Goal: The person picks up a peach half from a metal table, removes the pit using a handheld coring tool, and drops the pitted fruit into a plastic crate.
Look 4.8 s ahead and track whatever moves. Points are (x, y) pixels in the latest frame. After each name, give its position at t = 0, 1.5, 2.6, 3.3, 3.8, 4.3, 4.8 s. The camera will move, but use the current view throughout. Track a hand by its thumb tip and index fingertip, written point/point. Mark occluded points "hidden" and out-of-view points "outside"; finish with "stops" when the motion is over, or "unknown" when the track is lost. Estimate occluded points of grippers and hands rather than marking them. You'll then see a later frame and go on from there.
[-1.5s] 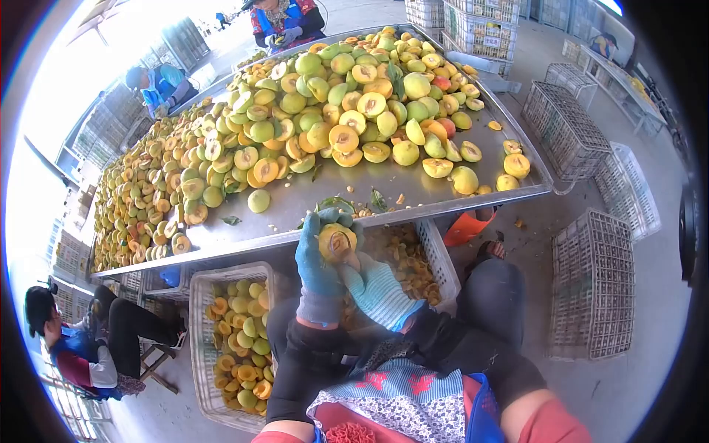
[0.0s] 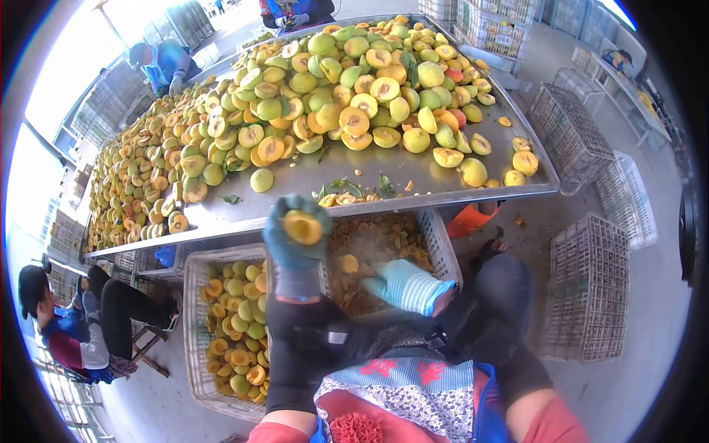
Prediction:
loop-bladed coring tool: (367, 270) (367, 229) (358, 244) (386, 258) (420, 207) (442, 201) (452, 198)
green-skinned peach half: (261, 179) (355, 214) (347, 228) (245, 250) hidden hidden hidden
bunch of leaves and peach scraps: (347, 194) (347, 194) (347, 194) (347, 194) (379, 188) (395, 201) (371, 231)
left hand: (277, 201)/(292, 206) (353, 202)/(354, 188) (333, 194)/(357, 193) (222, 221)/(236, 215) (362, 185)/(350, 189) (394, 170)/(399, 170) (393, 196)/(387, 197)
right hand: (362, 282)/(373, 280) (358, 242)/(365, 236) (360, 250)/(357, 287) (384, 268)/(400, 264) (414, 220)/(423, 218) (432, 212)/(437, 207) (443, 209)/(449, 203)

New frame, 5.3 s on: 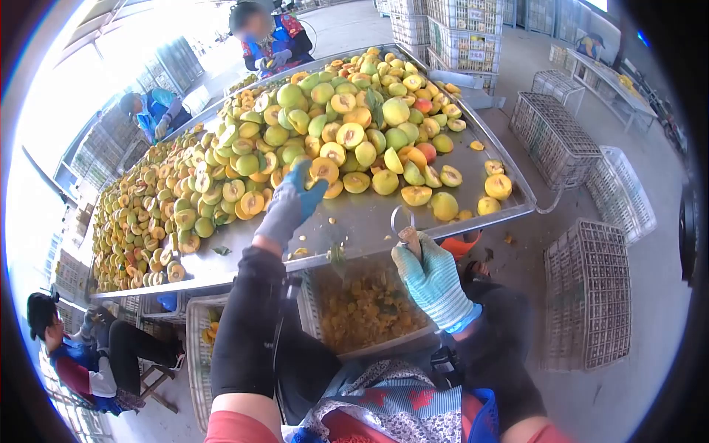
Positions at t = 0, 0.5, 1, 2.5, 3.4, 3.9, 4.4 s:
loop-bladed coring tool: (409, 236) (380, 231) (327, 265) (320, 305) (362, 272) (345, 269) (328, 284)
orange-fleshed peach half: (323, 171) (313, 199) (311, 253) (312, 277) hidden hidden hidden
yellow peach half: (331, 189) (331, 212) (322, 215) (322, 215) (332, 208) (328, 262) (314, 269)
left hand: (325, 185)/(312, 169) (322, 199)/(314, 188) (284, 245)/(302, 228) (291, 251)/(303, 257) (340, 211)/(319, 194) (300, 245)/(330, 231) (290, 251)/(312, 244)
right hand: (394, 251)/(398, 247) (372, 243)/(382, 245) (320, 279)/(331, 267) (320, 314)/(335, 335) (362, 284)/(372, 276) (338, 281)/(351, 275) (320, 294)/(326, 294)

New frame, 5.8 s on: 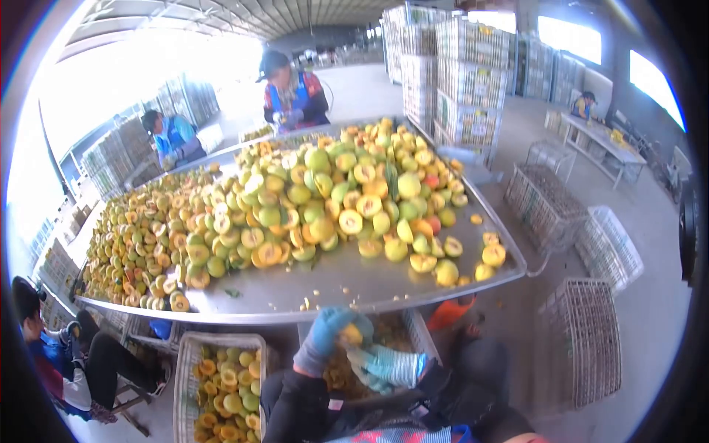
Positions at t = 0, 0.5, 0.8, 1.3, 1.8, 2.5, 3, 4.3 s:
loop-bladed coring tool: (350, 347) (370, 347) (372, 334) (369, 332) (361, 325) (339, 323) (335, 329) (336, 343)
yellow peach half: hidden hidden hidden hidden (309, 252) (327, 307) (324, 316) (328, 327)
left hand: (348, 313)/(362, 325) (223, 334)/(229, 333) (252, 274)/(244, 267) (300, 206)/(281, 203) (319, 259)/(304, 237) (316, 302)/(322, 284) (303, 298)/(321, 293) (314, 303)/(328, 289)
right hand: (349, 357)/(356, 375) (367, 356)/(379, 352) (370, 342)/(383, 340) (368, 342)/(381, 337) (357, 335)/(367, 328) (337, 334)/(342, 327) (328, 338)/(335, 335) (328, 352)/(329, 353)

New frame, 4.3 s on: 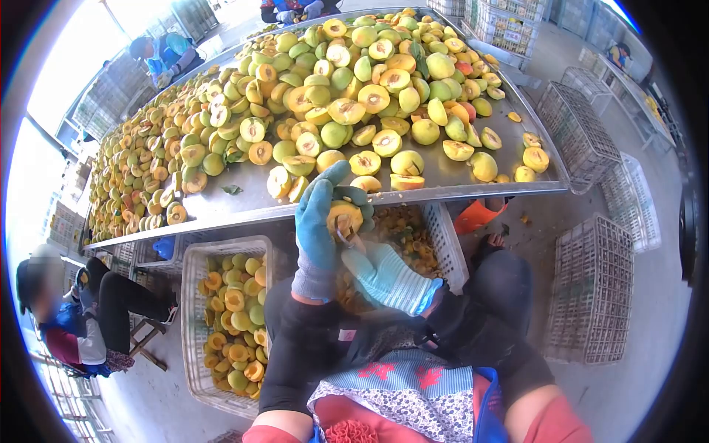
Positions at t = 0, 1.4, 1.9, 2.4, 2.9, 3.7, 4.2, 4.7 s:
loop-bladed coring tool: (353, 241) (375, 240) (366, 228) (372, 215) (367, 233) (367, 244) (363, 252) (364, 265)
yellow peach half: (280, 182) (280, 182) (277, 166) (348, 201) (360, 216) (361, 225) (359, 231) (334, 221)
left hand: (325, 185)/(343, 169) (235, 197)/(219, 189) (279, 155)/(284, 151) (303, 176)/(353, 172) (344, 194)/(365, 194) (348, 189)/(378, 201) (331, 183)/(368, 209) (292, 188)/(319, 197)
right hand: (343, 254)/(343, 255) (374, 253)/(390, 245) (360, 242)/(371, 236) (371, 234)/(375, 222) (362, 242)/(376, 240) (363, 260)/(365, 281) (360, 259)/(369, 289) (359, 278)/(367, 279)

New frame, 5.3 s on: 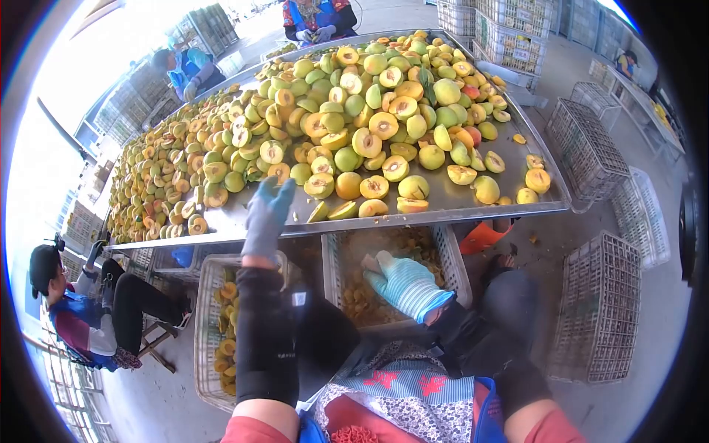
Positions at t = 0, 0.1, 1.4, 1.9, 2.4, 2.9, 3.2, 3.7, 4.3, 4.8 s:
loop-bladed coring tool: (369, 262) (373, 257) (372, 252) (374, 255) (376, 256) (379, 261) (380, 257) (378, 269) (372, 273) (387, 260)
yellow-green peach half: (319, 185) (322, 184) (366, 234) (368, 236) (371, 239) (374, 242) (374, 240) (376, 248) (373, 257) hidden
left hand: (290, 185)/(274, 183) (321, 180)/(298, 171) (343, 205)/(370, 211) (344, 209)/(373, 214) (341, 211)/(372, 213) (353, 212)/(380, 221) (347, 213)/(377, 216) (371, 218)/(389, 234) (366, 223)/(389, 243) (236, 247)/(236, 247)
right hand: (369, 275)/(383, 265) (372, 269)/(387, 262) (363, 260)/(374, 257) (368, 264)/(374, 258) (364, 266)/(375, 257) (365, 269)/(374, 260) (373, 266)/(378, 260) (367, 277)/(369, 276) (374, 277)/(374, 304) (384, 271)/(396, 266)

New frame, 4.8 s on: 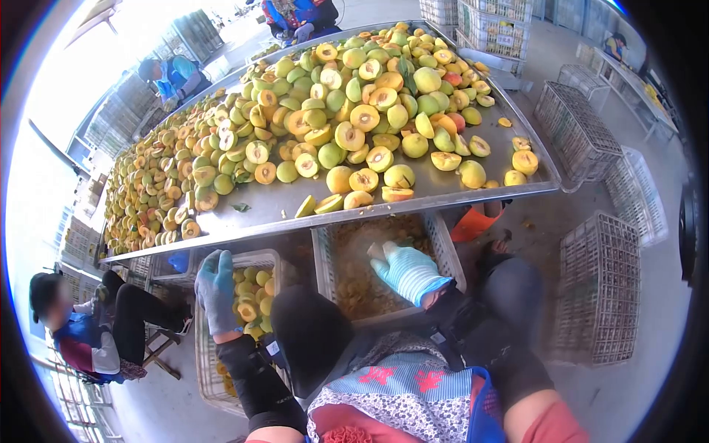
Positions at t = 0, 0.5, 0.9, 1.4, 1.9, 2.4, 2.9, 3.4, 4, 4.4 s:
loop-bladed coring tool: (374, 250) (366, 242) (358, 232) (355, 241) (354, 247) (346, 255) (370, 252) (367, 240) (359, 232) (356, 245)
small yellow-green peach half: (306, 206) (304, 198) (345, 214) (339, 226) (343, 228) (342, 240) hidden hidden hidden hidden
yellow peach half: (329, 204) (329, 204) (329, 204) (329, 204) (329, 204) (329, 204) (329, 204) (336, 189) (337, 215) (336, 223)
left hand: (225, 246)/(226, 247) (305, 192)/(306, 181) (319, 190)/(359, 192) (315, 200)/(350, 208) (314, 201)/(348, 198) (330, 208)/(359, 209) (227, 242)/(224, 242) (338, 194)/(326, 182) (314, 200)/(343, 190) (321, 201)/(341, 201)
right hand: (372, 261)/(385, 256) (366, 254)/(379, 248) (355, 244)/(369, 241) (348, 252)/(355, 249) (346, 260)/(344, 262) (346, 269)/(356, 294) (371, 263)/(383, 257) (367, 253)/(379, 245) (354, 244)/(368, 241) (346, 251)/(351, 252)

